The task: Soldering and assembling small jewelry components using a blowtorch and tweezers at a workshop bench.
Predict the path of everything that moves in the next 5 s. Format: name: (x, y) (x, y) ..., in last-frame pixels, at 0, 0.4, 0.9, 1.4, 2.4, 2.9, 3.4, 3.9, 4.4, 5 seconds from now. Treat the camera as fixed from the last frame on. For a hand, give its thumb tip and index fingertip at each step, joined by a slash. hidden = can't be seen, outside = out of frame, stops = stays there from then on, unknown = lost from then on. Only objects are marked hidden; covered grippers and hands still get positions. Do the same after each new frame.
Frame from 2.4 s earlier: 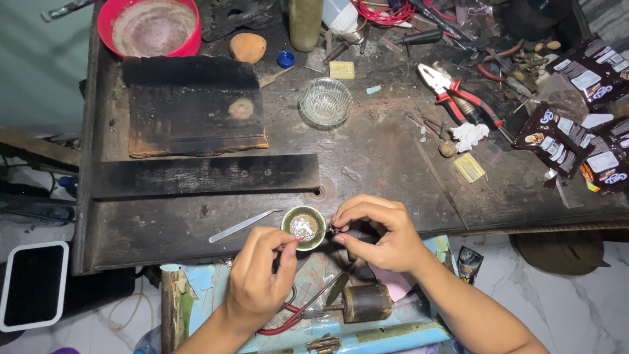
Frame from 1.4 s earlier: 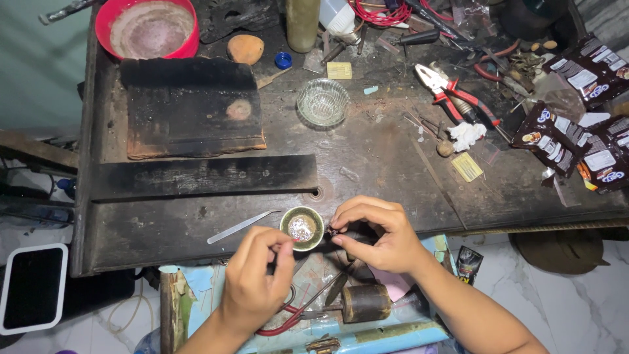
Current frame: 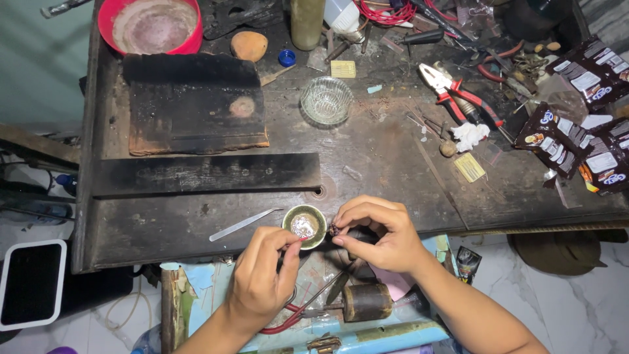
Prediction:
small copper-coloured jewelry piece: (334, 231) (334, 231) (334, 232) (337, 229) (353, 242) (355, 237) (348, 240) (347, 232) (351, 244) (352, 247)
thin red applicator stick: (303, 239) (305, 240) (305, 239) (291, 227) (296, 225) (290, 225) hidden hidden hidden (285, 232)
left hand: (296, 247)/(296, 238) (297, 247)/(296, 238) (296, 248)/(295, 240) (283, 232)/(283, 233) (286, 233)/(284, 231) (287, 231)/(281, 221) (325, 252)/(325, 241) (332, 234)/(335, 230) (333, 258)/(339, 242) (340, 259)/(337, 247)
right hand: (334, 240)/(339, 227) (334, 240)/(340, 227) (334, 241)/(340, 228) (341, 238)/(344, 228) (353, 242)/(371, 242) (357, 239)/(380, 233) (348, 243)/(376, 233) (341, 226)/(350, 219) (345, 240)/(352, 233) (345, 244)/(355, 238)

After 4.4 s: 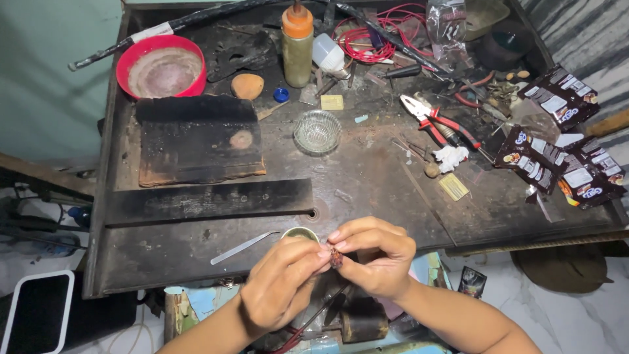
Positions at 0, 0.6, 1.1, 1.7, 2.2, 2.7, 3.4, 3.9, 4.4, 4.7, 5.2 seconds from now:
small copper-coloured jewelry piece: (336, 259) (337, 261) (337, 261) (337, 260) (336, 260) (336, 259) (333, 255) (330, 254) (330, 252) (330, 252) (333, 241)
left hand: (319, 271)/(323, 256) (325, 272)/(321, 260) (325, 270)/(322, 261) (324, 269)/(321, 260) (324, 271)/(323, 260) (322, 271)/(323, 258) (314, 261)/(319, 251) (311, 253)/(319, 248) (315, 252)/(321, 245) (314, 252)/(322, 245) (282, 223)/(285, 216)
right hand: (331, 255)/(339, 249) (332, 259)/(341, 253) (332, 258)/(341, 252) (332, 258)/(341, 252) (332, 258)/(341, 252) (332, 258)/(341, 252) (335, 259)/(341, 249) (335, 262)/(341, 248) (333, 259)/(340, 249) (335, 258)/(341, 250) (335, 245)/(345, 237)

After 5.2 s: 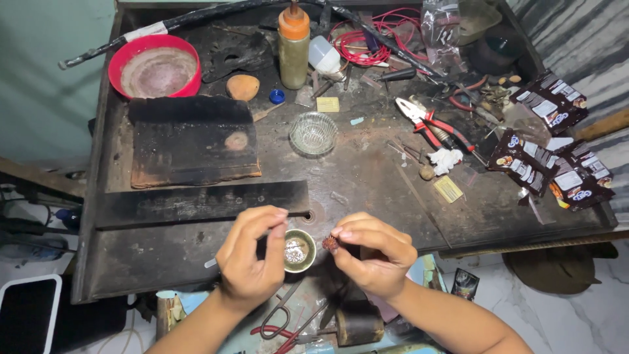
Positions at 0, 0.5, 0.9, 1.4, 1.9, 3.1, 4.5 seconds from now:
small copper-coloured jewelry piece: (330, 243) (329, 231) (323, 224) (317, 228) (308, 222) (248, 199) (251, 199)
left hand: (279, 225)/(281, 218) (280, 223)/(281, 216) (307, 241)/(300, 227) (307, 238)/(305, 225) (305, 234)/(296, 220) (250, 204)/(242, 202) (224, 217)/(214, 209)
right hand: (332, 247)/(342, 238) (329, 232)/(337, 228) (318, 234)/(322, 216) (321, 233)/(320, 218) (316, 231)/(310, 215) (321, 210)/(319, 195) (274, 349)/(299, 328)

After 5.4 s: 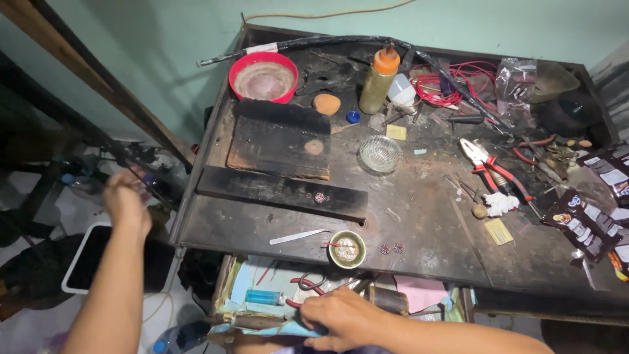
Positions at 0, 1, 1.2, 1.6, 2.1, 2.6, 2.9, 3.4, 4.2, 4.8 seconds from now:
long metal blowtorch: hidden (92, 262) (220, 270) (314, 266) (353, 274) (338, 279) (336, 282) (320, 279) (296, 271) (287, 270)
blue lighter: (264, 297) (264, 297) (264, 297) (276, 304) (307, 271) (338, 250) (325, 254) (299, 275) (259, 307) (259, 307)
left hand: (127, 186)/(130, 171) (120, 289)/(116, 280) (231, 310)/(232, 301) (268, 300)/(273, 291) (307, 251)/(302, 263) (334, 225)/(340, 247) (318, 228)/(331, 249) (295, 293)/(284, 279) (291, 312)/(289, 298) (284, 301)/(285, 289)
right hand: (309, 343)/(315, 325) (301, 347)/(288, 298) (251, 341)/(242, 286) (315, 324)/(315, 295) (343, 329)/(355, 285) (328, 341)/(344, 294) (326, 344)/(343, 292) (311, 343)/(325, 290) (327, 325)/(310, 294) (397, 229)/(389, 232)

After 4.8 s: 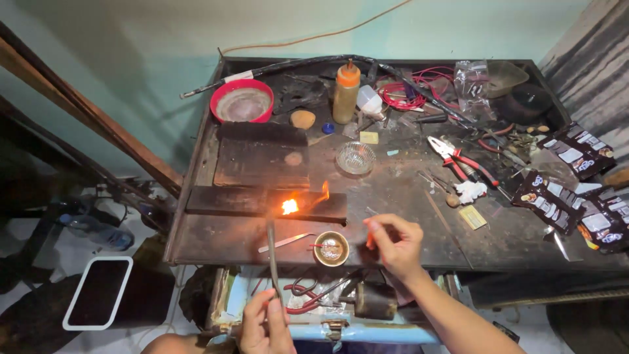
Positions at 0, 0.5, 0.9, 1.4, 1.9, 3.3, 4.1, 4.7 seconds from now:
long metal blowtorch: (274, 273) (272, 272) (281, 273) (285, 274) (284, 273) (291, 267) (276, 271) (278, 266)
left hand: (273, 302)/(274, 291) (272, 300)/(270, 290) (280, 305)/(283, 295) (284, 305)/(285, 295) (284, 304)/(286, 294) (289, 302)/(289, 294) (278, 300)/(276, 288) (279, 299)/(279, 288)
right hand: (372, 223)/(365, 227) (403, 206)/(381, 215) (412, 203)/(391, 204) (410, 204)/(389, 206) stops

